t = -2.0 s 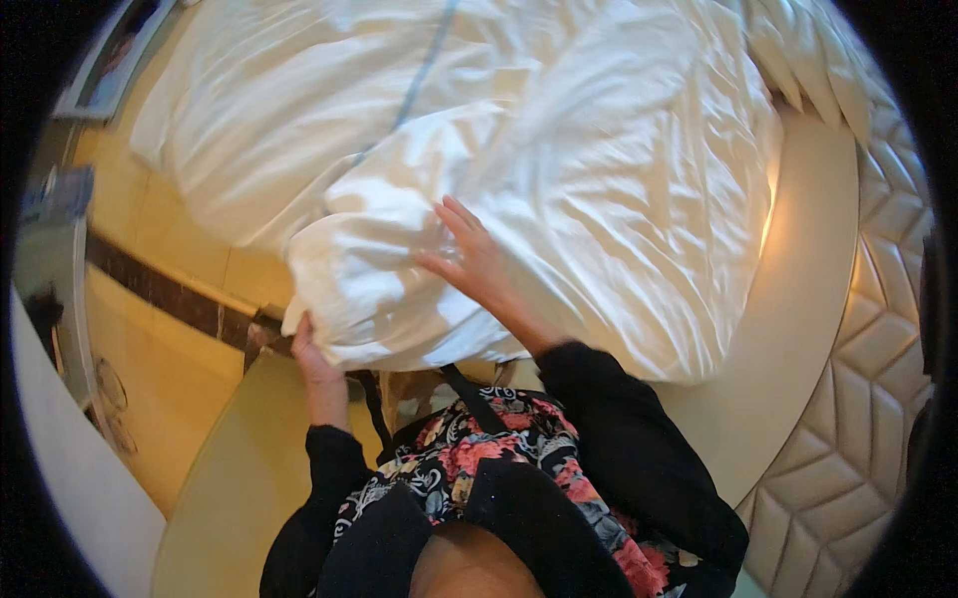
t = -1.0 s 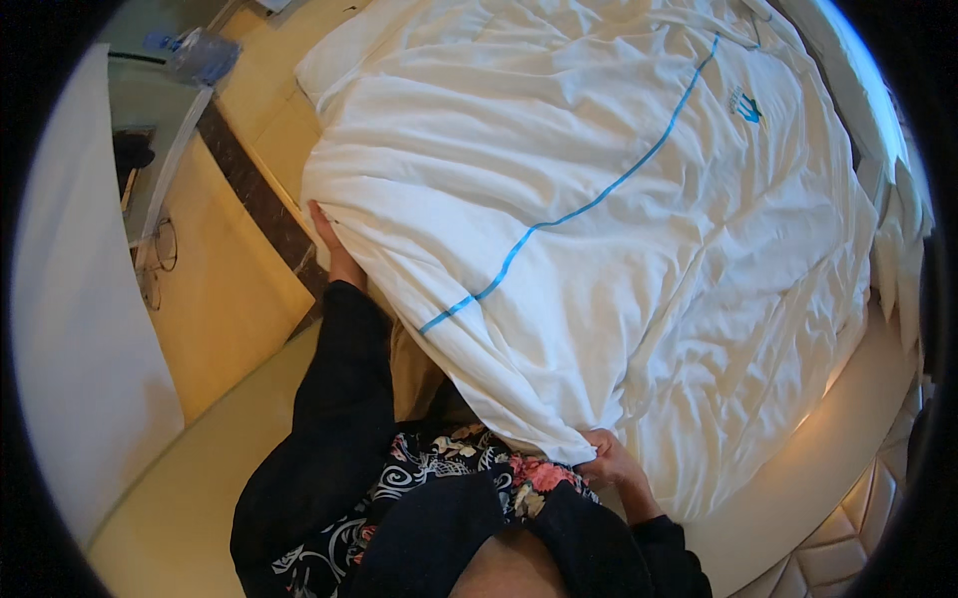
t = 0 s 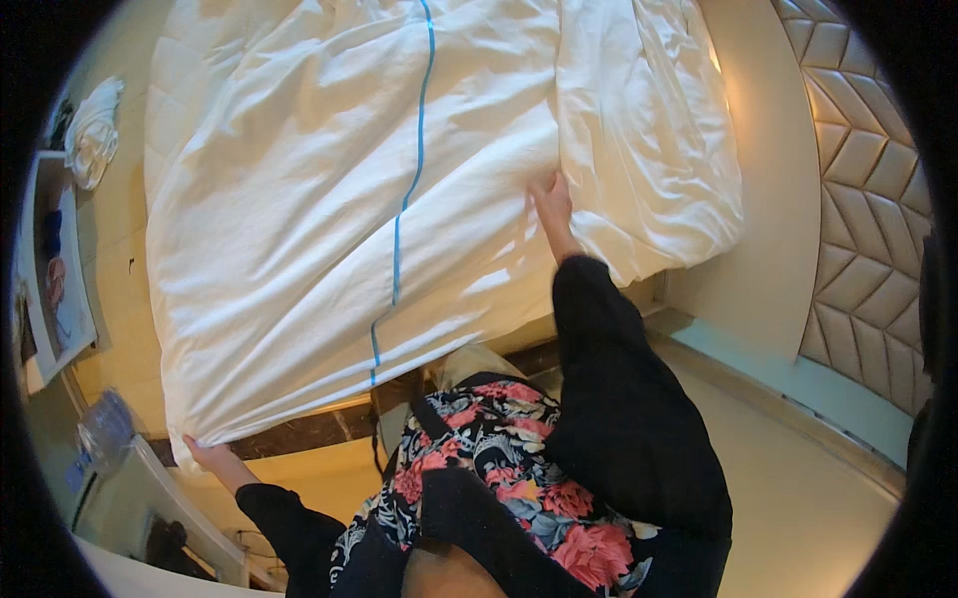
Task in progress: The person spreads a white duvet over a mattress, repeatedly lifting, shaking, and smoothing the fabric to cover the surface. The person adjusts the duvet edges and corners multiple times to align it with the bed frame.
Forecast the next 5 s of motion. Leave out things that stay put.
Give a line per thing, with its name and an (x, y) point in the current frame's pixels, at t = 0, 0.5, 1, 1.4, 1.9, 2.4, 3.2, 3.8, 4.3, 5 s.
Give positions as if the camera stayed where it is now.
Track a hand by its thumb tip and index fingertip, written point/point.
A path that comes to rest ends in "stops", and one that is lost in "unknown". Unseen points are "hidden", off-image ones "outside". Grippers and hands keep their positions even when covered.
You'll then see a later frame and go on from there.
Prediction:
white duvet with blue stripe: (404, 187) (378, 203) (224, 272) (202, 263) (228, 222) (235, 275) (276, 265) (300, 222) (316, 230) (311, 229)
left hand: (190, 437)/(195, 423) (180, 436)/(187, 422) (217, 427)/(198, 409) (198, 436)/(200, 427) (183, 261)/(207, 260) (134, 275)/(139, 273) (196, 224)/(216, 226) (169, 207)/(168, 209) (205, 188)/(214, 198) (155, 151)/(174, 177)
right hand: (524, 189)/(536, 182) (309, 296)/(298, 274) (224, 464)/(203, 401) (235, 442)/(235, 408) (253, 518)/(256, 473) (255, 535)/(276, 520) (247, 570)/(258, 556) (212, 542)/(221, 527) (208, 544)/(221, 532) (194, 507)/(207, 506)

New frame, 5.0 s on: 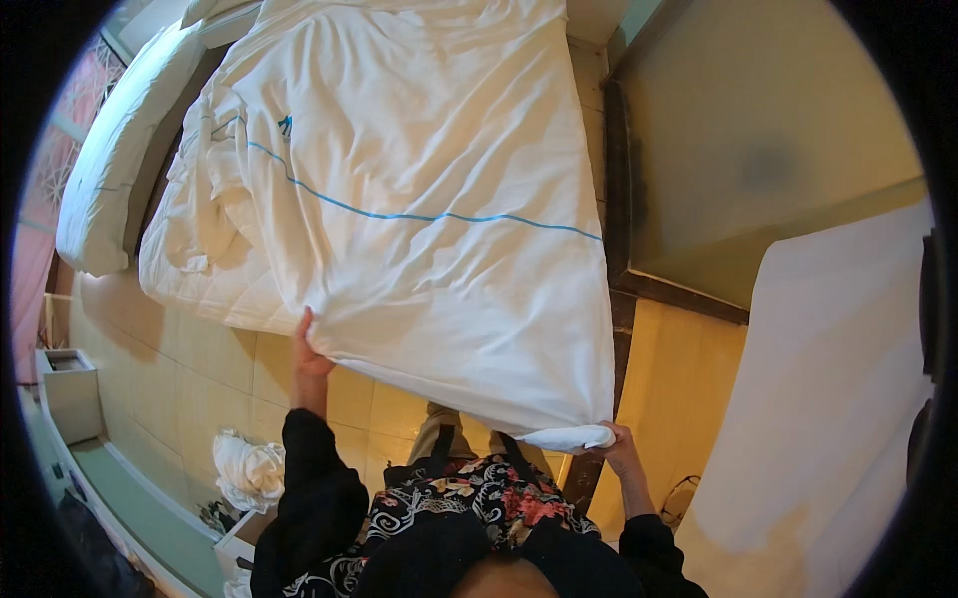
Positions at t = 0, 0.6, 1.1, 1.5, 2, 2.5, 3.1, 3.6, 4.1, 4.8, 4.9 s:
white duvet with blue stripe: (419, 187) (400, 180) (416, 193) (417, 189) (430, 206) (407, 198) (404, 174) (411, 220) (401, 205) (321, 152) (321, 152)
left hand: (308, 311)/(335, 306) (341, 335)/(362, 329) (398, 394)/(411, 395) (377, 384)/(388, 373) (502, 428)/(535, 435) (494, 447)/(492, 432) (421, 443)/(447, 431) (449, 364)/(455, 358) (502, 414)/(501, 412) (272, 429)/(277, 430) (266, 435)/(271, 436)
right hand: (583, 448)/(588, 433) (577, 454)/(579, 438) (568, 455)/(570, 439) (564, 452)/(566, 440) (555, 467)/(553, 453) (529, 442)/(512, 437) (458, 482)/(463, 451) (569, 435)/(567, 430) (586, 401)/(588, 395) (380, 365)/(384, 365) (349, 342)/(353, 341)

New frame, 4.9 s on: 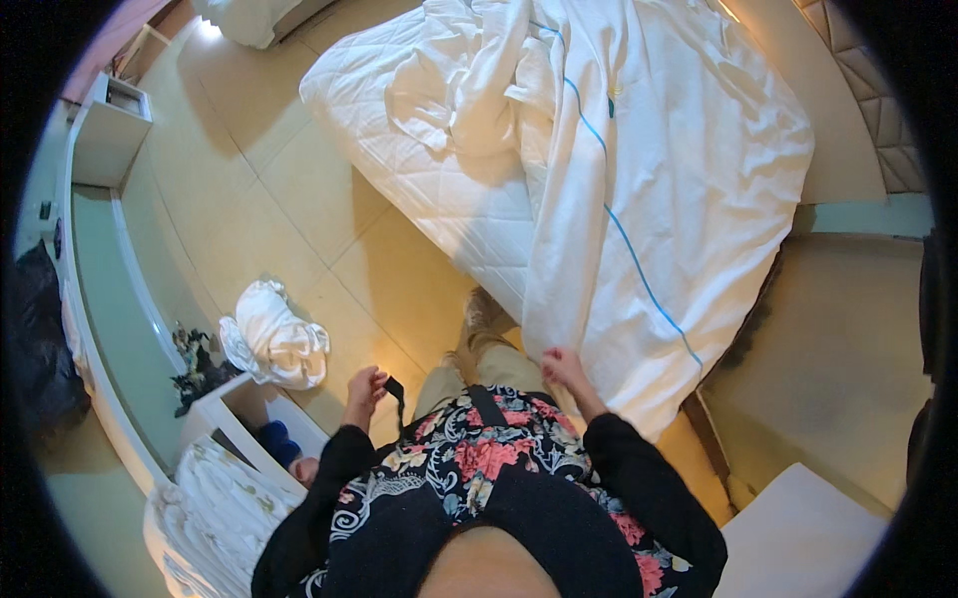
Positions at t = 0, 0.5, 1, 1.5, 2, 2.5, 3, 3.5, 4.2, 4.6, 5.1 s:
white duvet with blue stripe: (636, 164) (610, 122) (584, 120) (560, 93) (484, 45) (447, 49) (450, 72) (425, 64) (450, 73) (442, 87) (405, 80)
left hand: (376, 369)/(379, 371) (329, 352)/(333, 358) (302, 176)/(307, 181) (419, 96)/(420, 104) (305, 150)/(308, 161) (302, 71)/(310, 84) (280, 43)/(289, 55) (265, 33)/(271, 39) (258, 32)/(265, 33) (247, 43)/(268, 28) (265, 24)/(275, 27)
right hand: (546, 357)/(544, 355) (476, 154)/(505, 126) (461, 131)/(500, 109) (484, 130)/(498, 122) (323, 97)/(333, 94) (265, 96)/(276, 95) (368, 173)/(363, 170) (329, 186)/(330, 193) (399, 143)/(394, 146) (286, 253)/(287, 255) (247, 253)/(250, 259)

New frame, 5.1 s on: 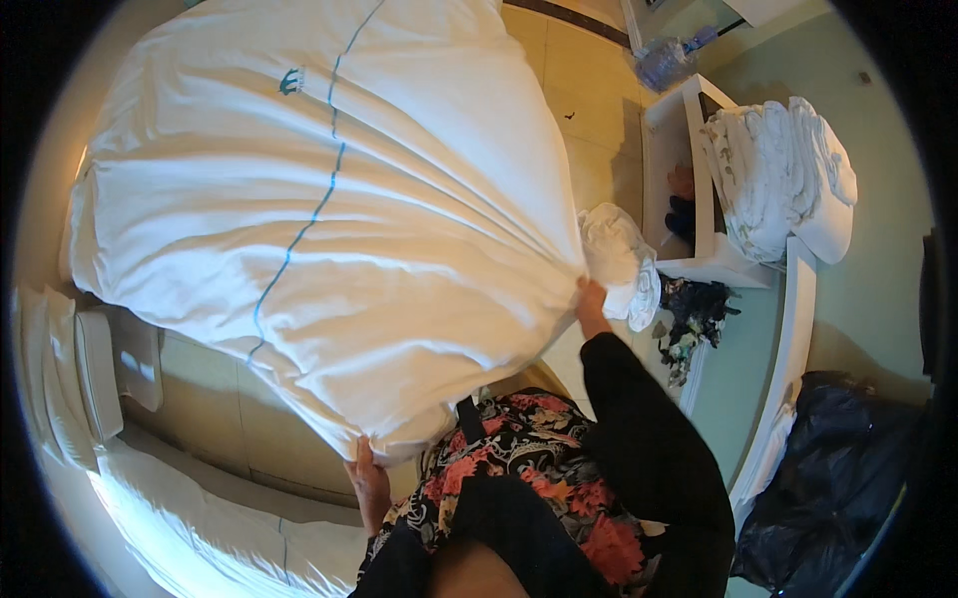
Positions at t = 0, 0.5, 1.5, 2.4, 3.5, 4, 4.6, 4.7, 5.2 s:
white duvet with blue stripe: (329, 194) (313, 232) (278, 234) (284, 277) (246, 285) (254, 261) (269, 269) (246, 274) (167, 283)
left hand: (358, 451)/(353, 441) (357, 454)/(361, 439) (398, 429)/(411, 418) (397, 439)/(404, 426) (278, 391)/(286, 381) (236, 412)/(242, 407) (208, 408)/(213, 398) (218, 417)/(223, 413) (213, 409)/(220, 402)
right hand: (571, 272)/(572, 272) (553, 318)/(546, 329) (492, 381)/(472, 386) (445, 413)/(440, 408) (485, 441)/(477, 438) (509, 422)/(507, 411) (507, 431)/(510, 424) (502, 430)/(509, 424) (267, 461)/(270, 452)

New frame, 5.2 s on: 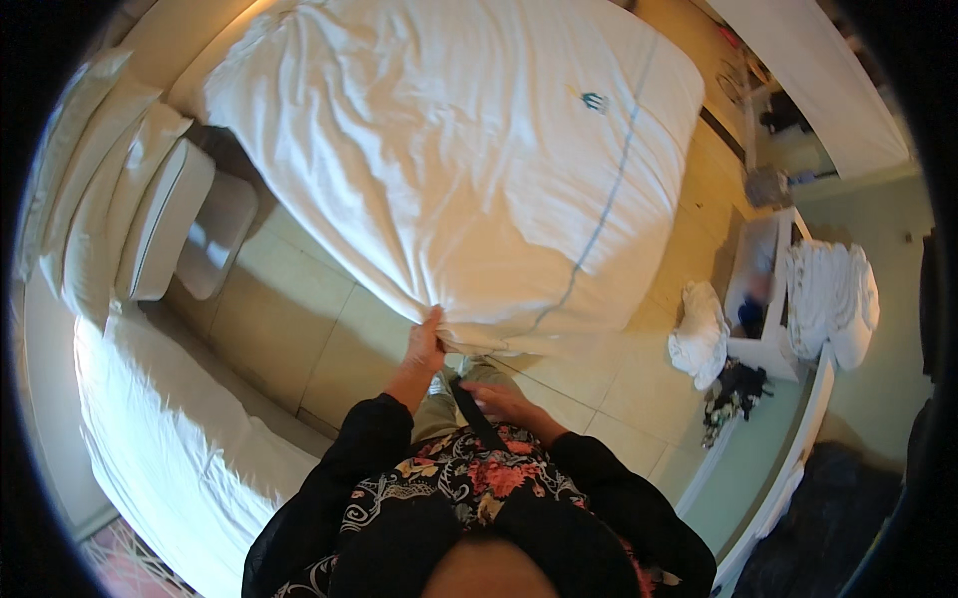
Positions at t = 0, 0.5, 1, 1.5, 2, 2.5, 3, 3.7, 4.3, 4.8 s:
white duvet with blue stripe: (464, 157) (444, 112) (418, 99) (385, 112) (386, 88) (330, 60) (266, 54) (305, 62) (293, 53) (278, 66)
left hand: (437, 309)/(442, 306) (438, 272)/(452, 271) (318, 133)/(332, 134) (272, 183)/(287, 183) (261, 188)/(273, 186) (275, 144)/(291, 144) (196, 79)/(209, 74) (203, 119)/(216, 122) (190, 86)/(200, 89) (177, 117)/(180, 118)
right hand: (489, 386)/(477, 379) (504, 305)/(488, 305) (533, 326)/(522, 323) (509, 333)/(503, 331) (423, 285)/(442, 276) (297, 196)/(300, 184) (278, 205)/(277, 200) (319, 228)/(326, 232) (316, 238)/(329, 246) (293, 231)/(299, 236)

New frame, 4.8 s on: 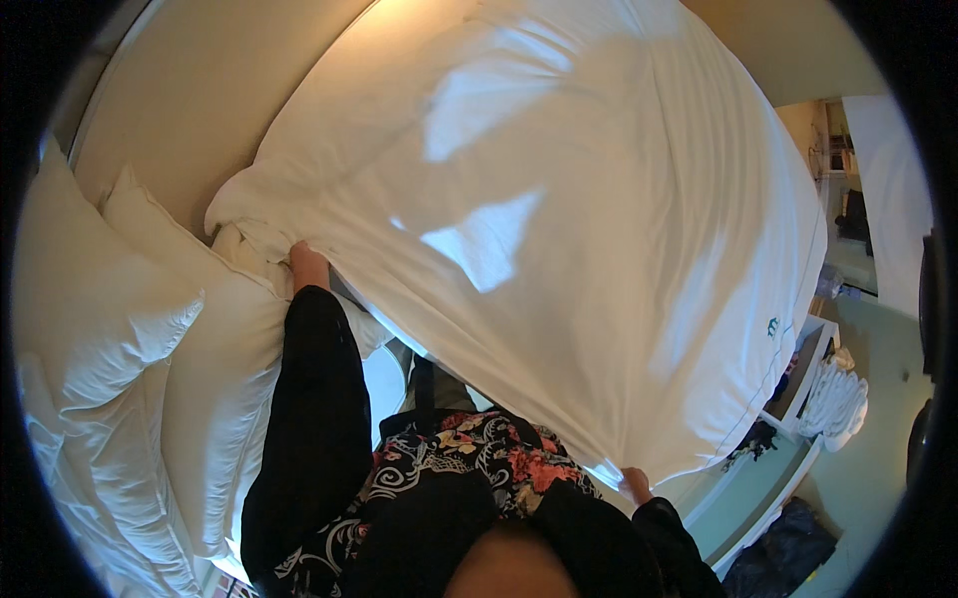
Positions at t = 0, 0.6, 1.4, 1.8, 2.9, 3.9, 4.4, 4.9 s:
white duvet with blue stripe: (554, 232) (593, 241) (538, 200) (541, 187) (549, 177) (545, 127) stops
left hand: (316, 235)/(315, 230) (251, 230)/(245, 224) (315, 137)/(299, 116) (350, 122)/(338, 123) (311, 79)/(301, 87) (369, 22)/(359, 30) (380, 53)/(388, 64) (351, 16)/(341, 24)
right hand: (622, 485)/(619, 482) (602, 476)/(596, 469) (623, 485)/(622, 484) (632, 491)/(635, 491) (593, 188)/(596, 171) (574, 174)/(586, 156) stops

